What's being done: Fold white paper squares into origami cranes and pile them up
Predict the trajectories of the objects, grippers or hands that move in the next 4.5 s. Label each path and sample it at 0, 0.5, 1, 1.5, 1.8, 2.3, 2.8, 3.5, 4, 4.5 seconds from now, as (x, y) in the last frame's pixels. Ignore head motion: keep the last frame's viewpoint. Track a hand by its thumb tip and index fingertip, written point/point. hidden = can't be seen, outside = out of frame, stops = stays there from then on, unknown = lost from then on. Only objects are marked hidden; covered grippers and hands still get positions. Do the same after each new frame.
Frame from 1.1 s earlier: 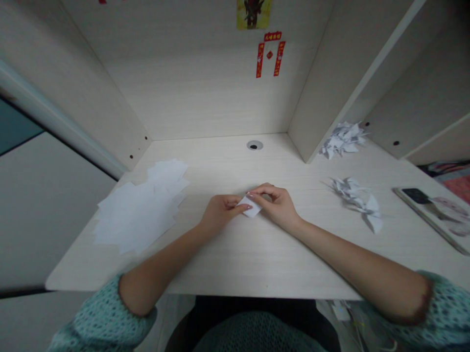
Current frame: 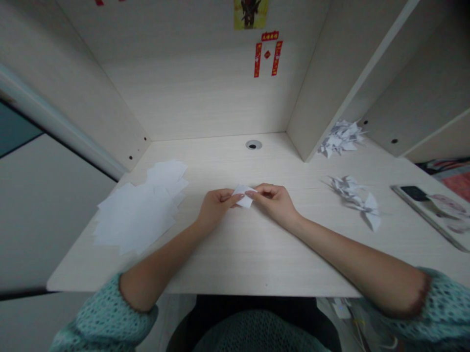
folded white origami paper: (245, 196) (243, 196) (247, 192) (245, 192) (248, 195) (243, 185) (241, 183) (234, 180) (241, 185) (246, 188)
left hand: (244, 196)/(244, 198) (244, 196)/(244, 199) (242, 195)/(242, 198) (238, 195)/(237, 202) (245, 201)/(241, 207) (242, 193)/(240, 203) (242, 193)/(242, 202) (237, 189)/(238, 199) (237, 190)/(237, 200) (240, 191)/(239, 201)
right hand: (248, 193)/(249, 198) (249, 194)/(249, 200) (255, 186)/(253, 192) (254, 188)/(252, 194) (254, 189)/(248, 186) (245, 196)/(245, 198) (248, 192)/(249, 196) (269, 174)/(268, 177) (250, 191)/(250, 196) (243, 199)/(247, 205)

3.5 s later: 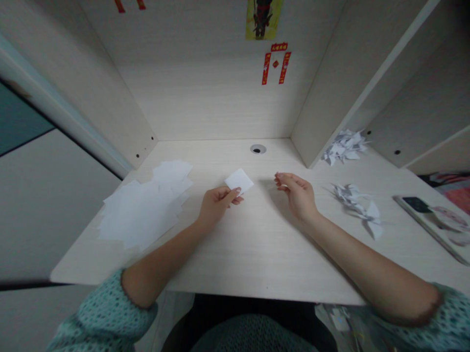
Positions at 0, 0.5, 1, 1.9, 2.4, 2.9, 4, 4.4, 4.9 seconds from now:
folded white origami paper: (239, 182) (246, 188) (250, 190) (251, 189) (250, 195) (251, 195) (245, 198) (245, 190) (246, 191)
left hand: (242, 191)/(242, 201) (242, 192)/(241, 202) (245, 194)/(243, 203) (241, 192)/(241, 199) (217, 175)/(222, 176) (249, 198)/(250, 201) (245, 195)/(245, 184) (242, 194)/(244, 183) (242, 196)/(245, 188)
right hand: (274, 178)/(272, 181) (254, 193)/(254, 198) (248, 201)/(251, 208) (248, 202)/(251, 209) (248, 204)/(251, 210) (247, 209)/(248, 210) (247, 210)/(244, 199) (252, 202)/(247, 187) (251, 204)/(247, 191)

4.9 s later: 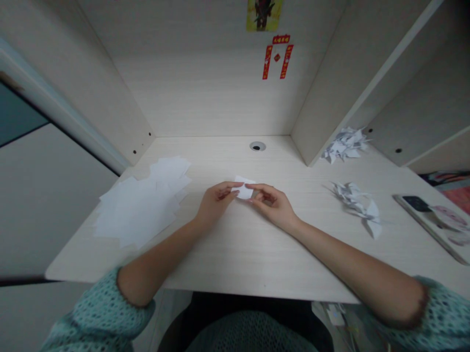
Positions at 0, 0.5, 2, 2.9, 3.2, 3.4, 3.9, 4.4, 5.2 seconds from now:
right hand: (249, 202)/(246, 188) (253, 192)/(252, 196) (253, 194)/(253, 192) (253, 193)/(254, 191) (253, 193)/(254, 191) (253, 193)/(254, 191) (253, 193)/(255, 190) (253, 193)/(255, 190) (252, 195)/(269, 198)

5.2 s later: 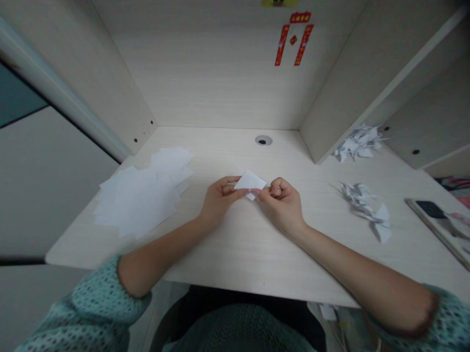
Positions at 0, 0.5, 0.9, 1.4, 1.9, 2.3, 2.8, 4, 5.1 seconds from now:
left hand: (250, 192)/(245, 179) (248, 188)/(243, 173) (246, 187)/(238, 168) (253, 196)/(245, 180) (252, 196)/(247, 186) (251, 194)/(252, 188) (246, 187)/(242, 170) (248, 198)/(249, 182) (250, 200)/(249, 183)
right hand: (256, 191)/(274, 195) (258, 188)/(279, 193) (259, 188)/(276, 194) (258, 190)/(267, 192) (256, 192)/(263, 183) (264, 185)/(260, 181) (249, 203)/(249, 184) (254, 200)/(251, 185) (254, 198)/(250, 185)

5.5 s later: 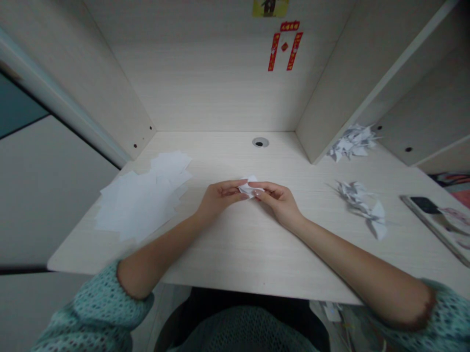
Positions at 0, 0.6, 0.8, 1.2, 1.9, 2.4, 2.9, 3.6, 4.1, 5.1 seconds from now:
left hand: (248, 197)/(248, 182) (243, 188)/(243, 188) (244, 190)/(242, 186) (243, 189)/(240, 190) (243, 189)/(240, 188) (243, 188)/(240, 188) (244, 189)/(239, 190) (244, 188)/(238, 191) (245, 189)/(240, 192) (246, 188)/(228, 188)

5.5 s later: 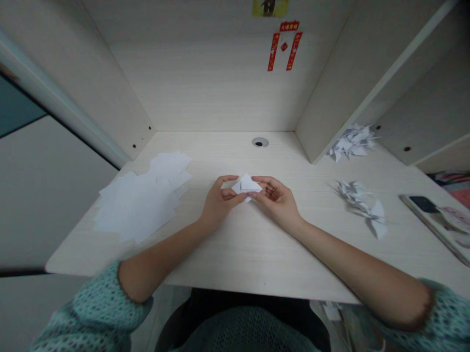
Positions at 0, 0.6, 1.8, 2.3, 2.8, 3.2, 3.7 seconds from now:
left hand: (250, 195)/(238, 180) (248, 195)/(241, 187) (245, 190)/(245, 196) (244, 189)/(241, 197) (243, 192)/(239, 173) (243, 194)/(245, 186) (243, 190)/(245, 187)
right hand: (252, 195)/(253, 179) (253, 193)/(252, 182) (253, 191)/(250, 182) (252, 191)/(249, 191) (256, 191)/(256, 187) (255, 194)/(254, 189) (254, 193)/(253, 190)

